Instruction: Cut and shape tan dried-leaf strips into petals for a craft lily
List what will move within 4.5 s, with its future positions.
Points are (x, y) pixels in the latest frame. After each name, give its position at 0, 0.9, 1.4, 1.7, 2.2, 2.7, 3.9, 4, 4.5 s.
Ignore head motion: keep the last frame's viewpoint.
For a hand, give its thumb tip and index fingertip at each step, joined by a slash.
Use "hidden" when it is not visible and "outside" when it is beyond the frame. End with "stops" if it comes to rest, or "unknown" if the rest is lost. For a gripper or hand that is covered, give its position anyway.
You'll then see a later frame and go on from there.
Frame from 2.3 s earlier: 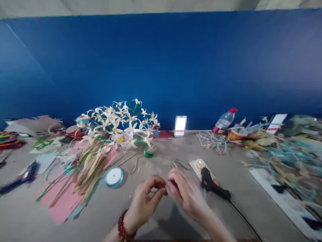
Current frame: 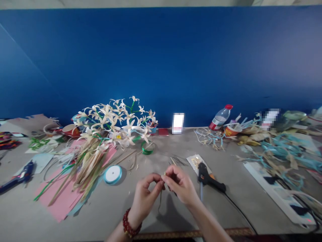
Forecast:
tan dried-leaf strip: (162, 187) (162, 185) (163, 185) (164, 186) (166, 182) (161, 182) stops
left hand: (163, 181)/(163, 187) (161, 180)/(162, 182) (163, 180)/(163, 183) (162, 180)/(163, 182) (165, 181)/(164, 185) (161, 179)/(160, 183) stops
right hand: (163, 176)/(167, 181) (161, 180)/(163, 179) (164, 177)/(164, 180) (164, 178)/(165, 181) (169, 176)/(168, 178) (183, 162)/(181, 163) (183, 162)/(181, 162) (183, 161)/(180, 161) (180, 158)/(178, 160)

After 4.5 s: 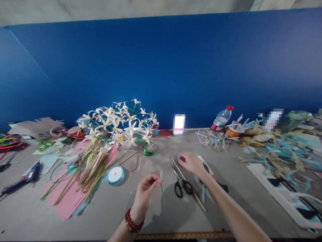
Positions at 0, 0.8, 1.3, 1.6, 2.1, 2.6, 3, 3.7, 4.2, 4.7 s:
short thin wire: hidden hidden (174, 159) (174, 161) (164, 184) (163, 186) (161, 188) (160, 189) (162, 182) (163, 183)
right hand: (181, 159)/(179, 161) (181, 164)/(180, 166) (179, 160)/(177, 162) (176, 161)/(175, 165) (167, 186)/(165, 187) (166, 187)/(165, 190) (165, 191)/(164, 193) (164, 191)/(163, 193) (166, 183)/(164, 186) (167, 185)/(166, 189)

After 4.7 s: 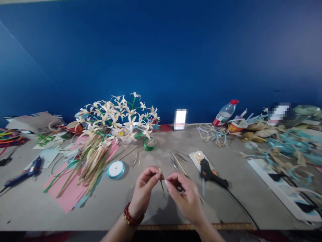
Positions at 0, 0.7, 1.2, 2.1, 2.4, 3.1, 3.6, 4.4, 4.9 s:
short thin wire: (164, 179) (166, 163) (165, 164) (163, 177) (163, 176) (162, 172) (164, 177) stops
right hand: (168, 181)/(166, 184) (170, 174)/(166, 174) (168, 171)/(165, 173) (168, 184)/(164, 181) (168, 182)/(164, 179) (167, 179)/(162, 174) (168, 181)/(165, 182) (167, 180)/(163, 180) (167, 179)/(165, 180)

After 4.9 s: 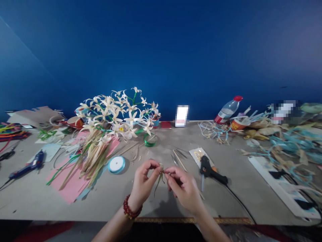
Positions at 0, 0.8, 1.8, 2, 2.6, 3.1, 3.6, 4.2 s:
tan dried-leaf strip: (160, 176) (162, 178) (161, 174) (161, 174) (165, 179) (167, 183) stops
left hand: (160, 167)/(159, 169) (160, 168)/(160, 171) (159, 169)/(158, 173) (158, 168)/(158, 172) (164, 175)/(161, 179) (167, 180)/(163, 183) (170, 184)/(164, 185) (167, 179)/(165, 180)
right hand: (167, 175)/(165, 175) (165, 174)/(166, 177) (166, 173)/(168, 172) (166, 176)/(164, 178) (165, 167)/(162, 169) (166, 176)/(165, 175) (168, 183)/(169, 178) (168, 178)/(170, 176)

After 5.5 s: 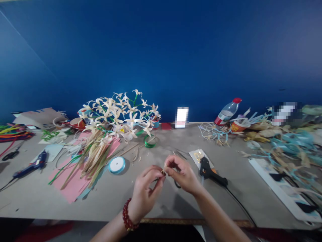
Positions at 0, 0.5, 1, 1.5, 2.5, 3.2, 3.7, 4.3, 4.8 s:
tan dried-leaf strip: (163, 173) (163, 171) (160, 178) (157, 183) (156, 176) (162, 171) (162, 178) (161, 168) (161, 166)
left hand: (162, 179)/(165, 181) (160, 177)/(167, 180) (160, 168)/(160, 170) (160, 181)/(162, 189) (155, 172)/(157, 174) (160, 175)/(163, 176) (146, 171)/(162, 173) (158, 171)/(161, 168) (157, 169)/(161, 169)
right hand: (165, 167)/(166, 168) (163, 167)/(167, 168) (165, 168)/(169, 168) (164, 174)/(167, 173) (163, 170)/(168, 168) (164, 166)/(167, 167) stops

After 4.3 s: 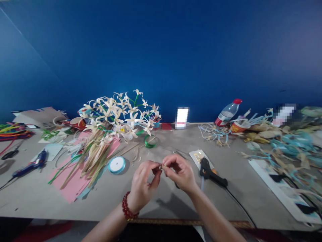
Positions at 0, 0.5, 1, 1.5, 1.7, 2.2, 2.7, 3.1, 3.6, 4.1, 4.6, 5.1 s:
tan dried-leaf strip: (161, 168) (161, 166) (162, 166) (161, 169) (161, 169) (161, 171) (160, 177) (161, 176) (160, 176) (160, 177) stops
left hand: (158, 172)/(162, 169) (158, 170)/(161, 170) (156, 171)/(160, 168) (156, 166)/(159, 173) (158, 169)/(158, 172) (157, 174)/(157, 175) (162, 175)/(159, 171) (161, 173)/(163, 174) (160, 171)/(162, 169) (159, 172)/(162, 170) (162, 174)/(163, 175) (162, 171)/(163, 173)
right hand: (164, 166)/(167, 167) (164, 165)/(167, 166) (165, 163)/(168, 165) (166, 165)/(170, 166) (166, 165)/(170, 166) (167, 166)/(169, 166) (166, 167)/(168, 167) (165, 167)/(167, 167) (163, 166)/(164, 166) (161, 170)/(161, 163) (163, 167)/(164, 170) (163, 167)/(166, 171)

